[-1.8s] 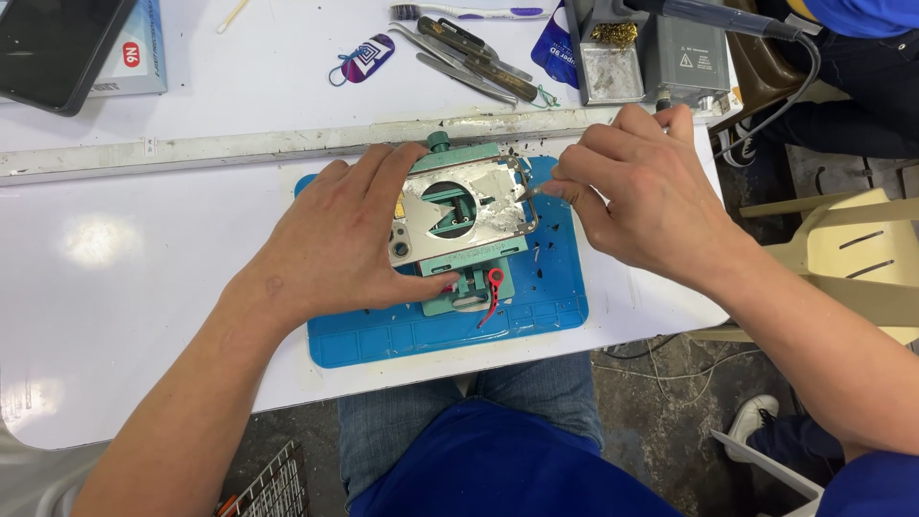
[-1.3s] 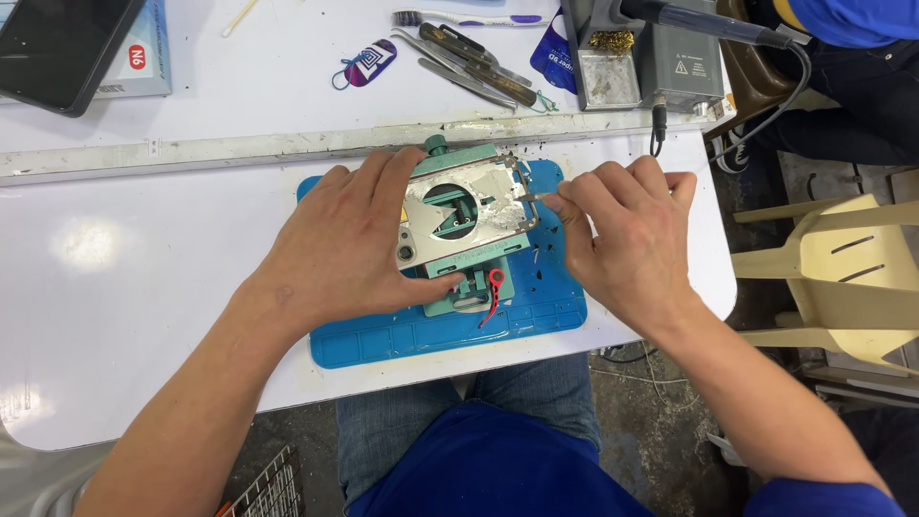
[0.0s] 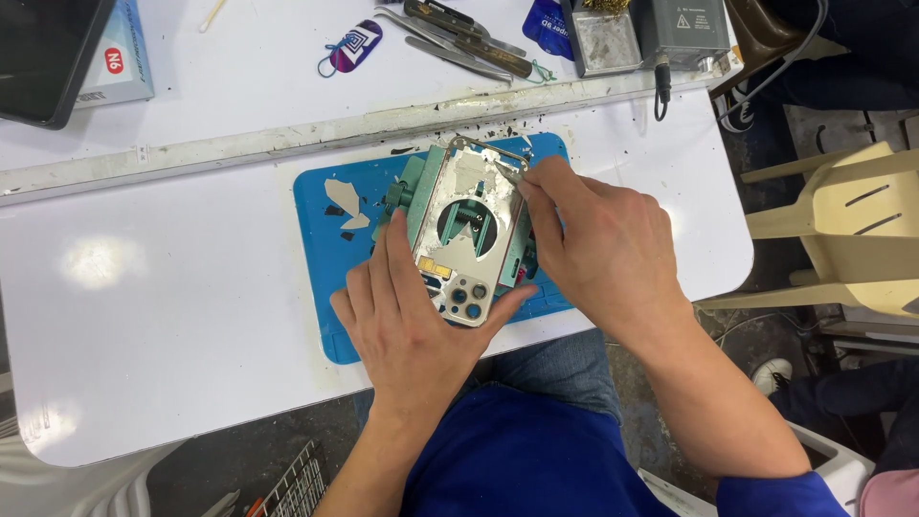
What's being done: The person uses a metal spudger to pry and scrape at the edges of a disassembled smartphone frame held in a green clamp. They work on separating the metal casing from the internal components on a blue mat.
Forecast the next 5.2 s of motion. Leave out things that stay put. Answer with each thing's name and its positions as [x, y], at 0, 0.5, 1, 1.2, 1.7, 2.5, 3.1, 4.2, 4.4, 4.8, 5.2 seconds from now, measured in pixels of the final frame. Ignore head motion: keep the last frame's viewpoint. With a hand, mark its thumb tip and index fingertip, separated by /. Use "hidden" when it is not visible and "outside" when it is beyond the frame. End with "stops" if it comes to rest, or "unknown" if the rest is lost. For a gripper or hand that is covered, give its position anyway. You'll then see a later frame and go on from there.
metal spudger: [517, 177] [515, 180] [517, 182] [518, 181] [519, 178] [516, 179] [521, 177] [508, 178] [503, 174] [511, 174] [573, 176]
left hand: [536, 288]/[398, 219] [528, 277]/[401, 218] [527, 277]/[401, 219] [526, 278]/[401, 220] [526, 276]/[402, 216] [527, 276]/[401, 219] [527, 276]/[405, 218] [523, 275]/[400, 220] [523, 275]/[401, 219] [525, 275]/[403, 218] [506, 277]/[400, 205]
right hand: [534, 186]/[541, 200] [533, 192]/[538, 207] [533, 197]/[546, 210] [536, 193]/[546, 210] [541, 194]/[547, 211] [531, 196]/[545, 210] [537, 196]/[550, 207] [537, 199]/[540, 202] [542, 195]/[546, 206] [535, 189]/[536, 192] [557, 177]/[551, 168]

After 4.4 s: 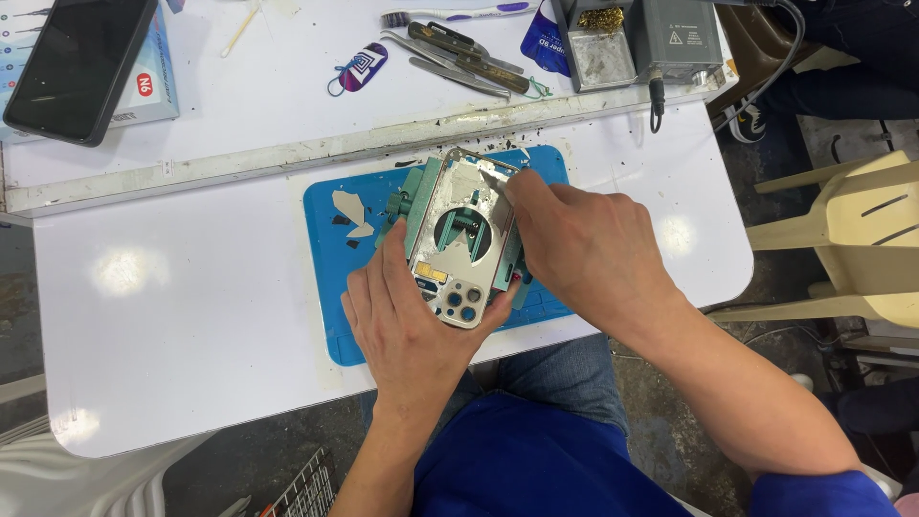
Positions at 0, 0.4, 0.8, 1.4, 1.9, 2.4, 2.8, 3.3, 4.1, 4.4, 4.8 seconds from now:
silver smartphone frame: [464, 238] [464, 236] [461, 233] [455, 217] stops
metal spudger: [498, 184] [505, 183] [563, 185] [538, 181] [527, 178] [537, 163] [543, 153] [536, 161] [532, 167] [537, 168] [529, 173]
left hand: [517, 279]/[400, 226] [519, 279]/[401, 225] [500, 281]/[399, 212] [483, 284]/[399, 168] [490, 279]/[400, 164] [485, 277]/[404, 165] [486, 276]/[402, 166] [487, 275]/[399, 166] [486, 275]/[406, 172] stops
right hand: [536, 204]/[540, 213] [527, 198]/[529, 200] [548, 185]/[543, 177] [542, 181]/[564, 183] [531, 179]/[558, 177] [538, 172]/[551, 167] [543, 150]/[566, 145] [523, 164]/[560, 156] [525, 176]/[556, 174] [521, 179]/[552, 180] [517, 175]/[560, 183]

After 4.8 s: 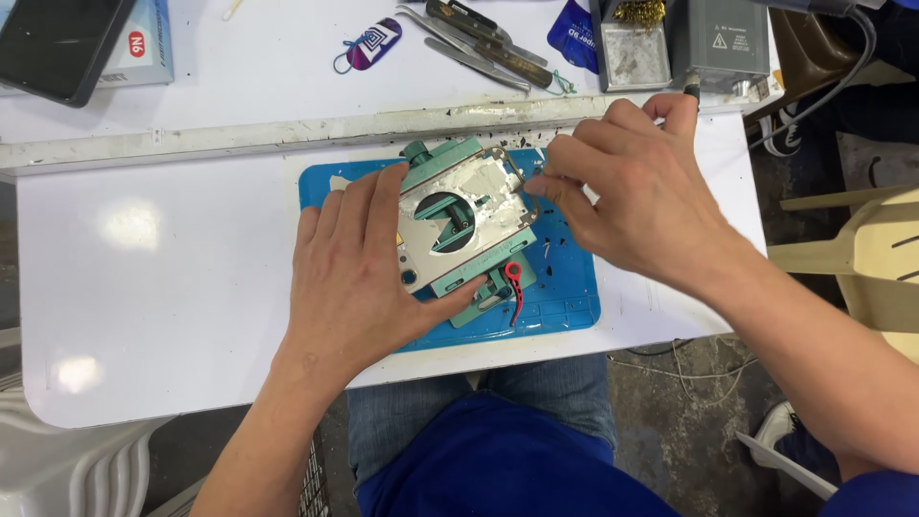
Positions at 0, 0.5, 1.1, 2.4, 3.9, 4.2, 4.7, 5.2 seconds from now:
silver smartphone frame: [454, 220] [454, 221] [454, 220] [471, 264] [473, 273] [472, 285] stops
green clamp with red lever: [468, 250] [470, 252] [470, 251] [464, 255] [465, 269] [465, 282] stops
metal spudger: [540, 178] [529, 177] [532, 174] [501, 189] [491, 201] hidden hidden hidden
left hand: [481, 283]/[404, 170] [480, 284]/[406, 170] [478, 284]/[406, 171] [543, 345]/[405, 248] [535, 340]/[404, 262] stops
right hand: [527, 179]/[572, 192] [529, 165]/[564, 174] [529, 170]/[571, 176] [520, 196]/[545, 205] [502, 210]/[522, 214] [511, 214]/[523, 219] [503, 208]/[522, 206] [499, 207]/[520, 207]

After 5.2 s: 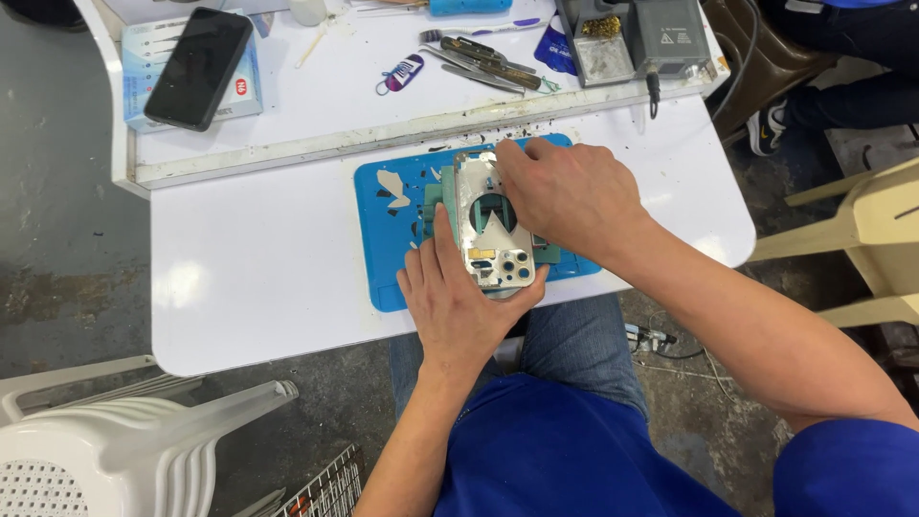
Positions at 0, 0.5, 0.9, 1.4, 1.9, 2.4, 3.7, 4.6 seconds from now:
silver smartphone frame: [494, 218] [492, 220] [495, 217] [496, 219] [494, 219] [495, 219] [494, 217] [472, 175]
left hand: [545, 266]/[440, 210] [544, 268]/[439, 211] [544, 268]/[439, 207] [543, 267]/[441, 210] [543, 267]/[439, 208] [542, 266]/[438, 209] [541, 266]/[439, 208] [429, 218]/[390, 137]
right hand: [509, 170]/[525, 168] [517, 170]/[529, 179] [512, 171]/[529, 170] [512, 167]/[532, 169] [512, 168]/[532, 172] [511, 168]/[536, 171] [504, 171]/[524, 166] [641, 134]/[623, 133]

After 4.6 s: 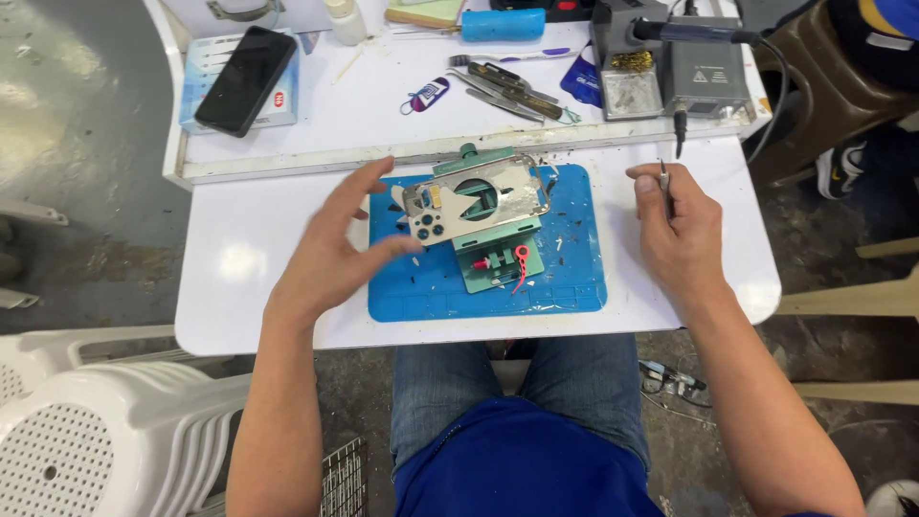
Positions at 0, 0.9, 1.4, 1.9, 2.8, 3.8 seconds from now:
metal spudger: [665, 184] [611, 196] [611, 196] [611, 196] [611, 196] [631, 180]
left hand: [417, 242]/[391, 161] [762, 305]/[787, 208] [647, 235]/[644, 158] [675, 217]/[690, 156] [337, 114]/[326, 66] [319, 79]/[293, 21]
right hand: [647, 180]/[631, 176] [871, 220]/[733, 143] [635, 187]/[629, 136] [677, 285]/[646, 261] [706, 183]/[697, 196] [625, 194]/[629, 174]

